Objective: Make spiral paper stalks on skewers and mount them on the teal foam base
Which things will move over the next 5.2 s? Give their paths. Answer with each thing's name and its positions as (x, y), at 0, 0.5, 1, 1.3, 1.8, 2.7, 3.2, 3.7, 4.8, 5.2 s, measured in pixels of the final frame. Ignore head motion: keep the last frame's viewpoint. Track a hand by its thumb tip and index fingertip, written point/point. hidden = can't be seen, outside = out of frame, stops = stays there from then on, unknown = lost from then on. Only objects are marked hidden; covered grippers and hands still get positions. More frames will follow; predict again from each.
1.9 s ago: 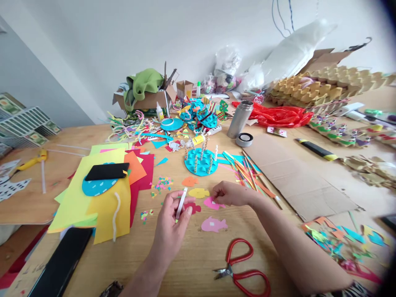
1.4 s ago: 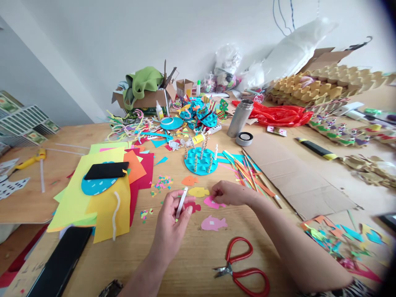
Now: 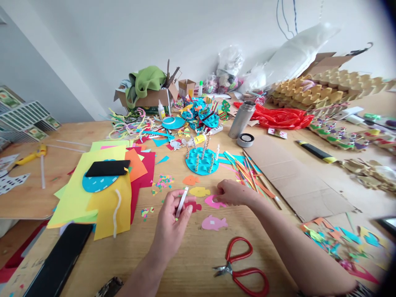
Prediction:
white tape roll: (182, 202) (184, 199) (183, 198) (176, 193) (179, 195) (188, 198) (184, 201) (179, 200) (178, 204) (178, 204)
red-handled scissors: (238, 267) (238, 267) (238, 267) (238, 267) (238, 267) (238, 267) (231, 250) (225, 236) (200, 221) (201, 221)
left hand: (193, 206)/(186, 196) (183, 196)/(184, 194) (187, 197)/(188, 196) (184, 199)/(188, 196) (189, 203)/(192, 200) (191, 202)/(190, 202) (186, 199)/(185, 200) (186, 195)/(182, 198) (185, 199)/(184, 200) (185, 199)/(183, 200)
right hand: (215, 200)/(224, 202) (211, 198)/(224, 203) (214, 189)/(217, 195) (190, 192)/(187, 196) (194, 194)/(194, 201) (198, 196)/(197, 203) unknown

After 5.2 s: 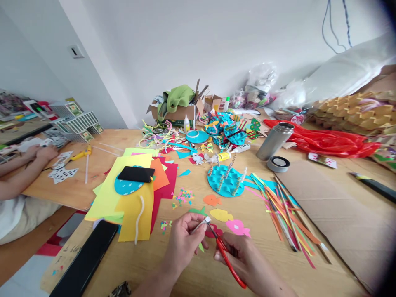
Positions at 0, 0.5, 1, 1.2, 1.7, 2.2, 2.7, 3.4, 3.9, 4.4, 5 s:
white tape roll: (200, 226) (199, 227) (190, 213) (191, 213) (185, 210) (193, 217) (188, 216) (181, 214) (166, 210) (168, 210) (170, 218)
red-handled scissors: (225, 253) (226, 252) (233, 255) (230, 260) (225, 291) outside outside stops
small white tape piece: hidden hidden (211, 226) (207, 233) (201, 225) (204, 232) (199, 227) (198, 225) hidden hidden hidden
left hand: (208, 223)/(205, 223) (208, 223)/(205, 223) (202, 223)/(203, 226) (206, 230)/(205, 234) (202, 223)/(200, 226) (201, 227)/(202, 232) (195, 227)/(197, 228) (194, 225)/(199, 225) (178, 215)/(181, 212) (180, 217)/(183, 214) (182, 242)/(195, 235)
right hand: (212, 252)/(227, 261) (213, 252)/(228, 260) (228, 249)/(235, 256) (227, 254)/(233, 261) (229, 294)/(233, 292) (220, 283)/(224, 296) (200, 228)/(202, 234) (198, 223)/(202, 233) (197, 240)/(202, 249) stops

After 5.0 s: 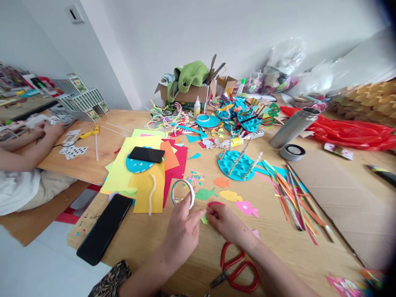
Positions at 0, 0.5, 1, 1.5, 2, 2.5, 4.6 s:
white tape roll: (183, 195) (187, 203) (187, 204) (187, 204) (189, 204) (186, 203) (206, 212)
red-handled scissors: (233, 271) (233, 271) (233, 271) (233, 271) (233, 271) (233, 271) (233, 256)
left hand: (195, 216)/(207, 211) (194, 225)/(201, 226) (195, 225)/(201, 226) (195, 225)/(203, 220) (197, 224)/(203, 220) (195, 226)/(206, 222) (213, 213)/(207, 207)
right hand: (210, 216)/(213, 222) (210, 216)/(212, 221) (211, 216)/(209, 220) (211, 216)/(209, 220) (214, 214)/(214, 225) (214, 223)/(205, 226) (250, 264)/(239, 263)

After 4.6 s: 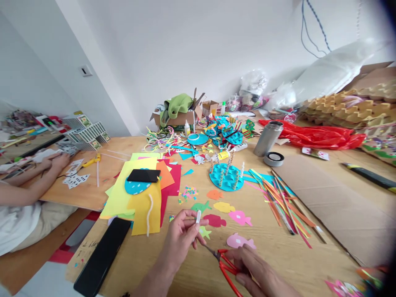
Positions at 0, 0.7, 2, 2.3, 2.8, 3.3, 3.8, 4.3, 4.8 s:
white tape roll: (197, 223) (197, 228) (203, 232) (203, 231) (191, 212) (198, 216) (193, 213) stops
red-handled scissors: (226, 266) (229, 254) (230, 255) (230, 253) (231, 248) (228, 257) (224, 275) (220, 279) (220, 279)
small white tape piece: hidden hidden hidden hidden (211, 227) (208, 237) (207, 231) (205, 225) (207, 225)
left hand: (202, 222)/(198, 218) (204, 228)/(203, 219) (211, 233)/(210, 225) (211, 232)/(209, 225) (202, 224)/(205, 224) (206, 231)/(208, 237) (204, 224)/(205, 230) (205, 220)/(205, 224) (207, 220)/(208, 224)
right hand: (242, 272)/(231, 272) (221, 259)/(232, 258) (217, 255)/(232, 255) (217, 254)/(232, 255) (229, 238)/(234, 246) (225, 247)/(231, 254) (223, 270)/(230, 270) (217, 240)/(217, 250) (208, 224)/(213, 233)

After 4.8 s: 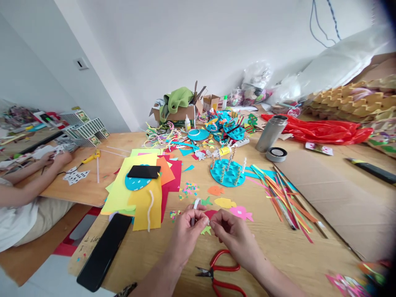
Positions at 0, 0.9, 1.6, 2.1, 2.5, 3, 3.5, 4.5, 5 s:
white tape roll: (196, 209) (193, 209) (194, 210) (194, 211) (195, 211) (195, 210) (198, 211) (200, 213) (205, 199)
red-handled scissors: (220, 273) (220, 273) (220, 273) (220, 273) (220, 273) (220, 273) (220, 273) (220, 273) (235, 232)
small white tape piece: (209, 222) hidden hidden hidden hidden hidden hidden (214, 216) (214, 216)
left hand: (208, 217)/(209, 221) (202, 234)/(215, 223) (204, 236)/(214, 223) (204, 237)/(213, 224) (204, 236)/(215, 222) (204, 236)/(215, 222) (206, 239)/(222, 230) (208, 213)/(207, 212) (208, 191)/(205, 192)
right hand: (210, 221)/(214, 230) (221, 215)/(221, 220) (221, 214)/(217, 219) (219, 214)/(217, 217) (218, 213)/(219, 213) (215, 209)/(218, 206) (215, 212)/(213, 216) (226, 221)/(219, 210) unknown

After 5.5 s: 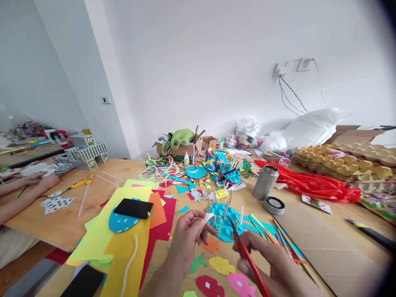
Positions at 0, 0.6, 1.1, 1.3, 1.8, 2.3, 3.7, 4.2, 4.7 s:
white tape roll: (206, 223) (202, 225) (204, 226) (204, 226) (204, 226) (205, 226) (192, 214) (193, 215) (199, 219)
red-handled scissors: (247, 257) (229, 251) (230, 251) (231, 251) (230, 251) (230, 250) (227, 262) hidden hidden
small white tape piece: hidden hidden hidden hidden hidden hidden (204, 233) (205, 223) (211, 229)
left hand: (207, 218)/(205, 219) (207, 219)/(205, 220) (209, 222)/(205, 220) (209, 223)/(204, 221) (209, 223)/(205, 222) (209, 222)/(205, 223) (205, 226)/(204, 230) (205, 219)/(206, 222) (209, 224)/(213, 228)
right hand: (236, 258)/(239, 264) (223, 246)/(230, 253) (223, 247)/(231, 257) (224, 247)/(232, 259) (222, 247)/(232, 257) (223, 246)/(231, 256) (225, 261)/(230, 263) unknown

